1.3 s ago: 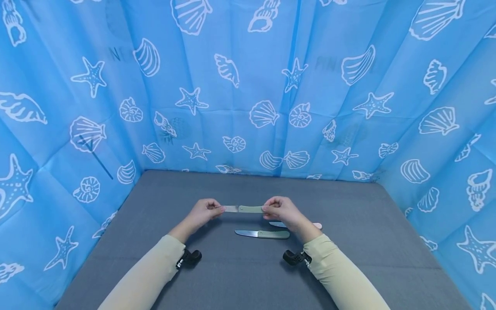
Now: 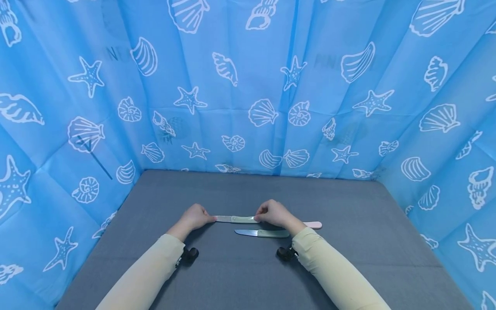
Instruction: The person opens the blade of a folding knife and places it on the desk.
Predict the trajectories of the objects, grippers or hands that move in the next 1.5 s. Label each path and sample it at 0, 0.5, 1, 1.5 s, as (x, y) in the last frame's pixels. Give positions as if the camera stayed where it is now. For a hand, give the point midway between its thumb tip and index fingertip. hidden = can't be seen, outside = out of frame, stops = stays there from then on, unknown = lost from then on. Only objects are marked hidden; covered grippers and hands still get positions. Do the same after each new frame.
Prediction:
left hand: (215, 222) (214, 220) (210, 218) (202, 207)
right hand: (260, 219) (261, 218) (275, 211) (306, 198)

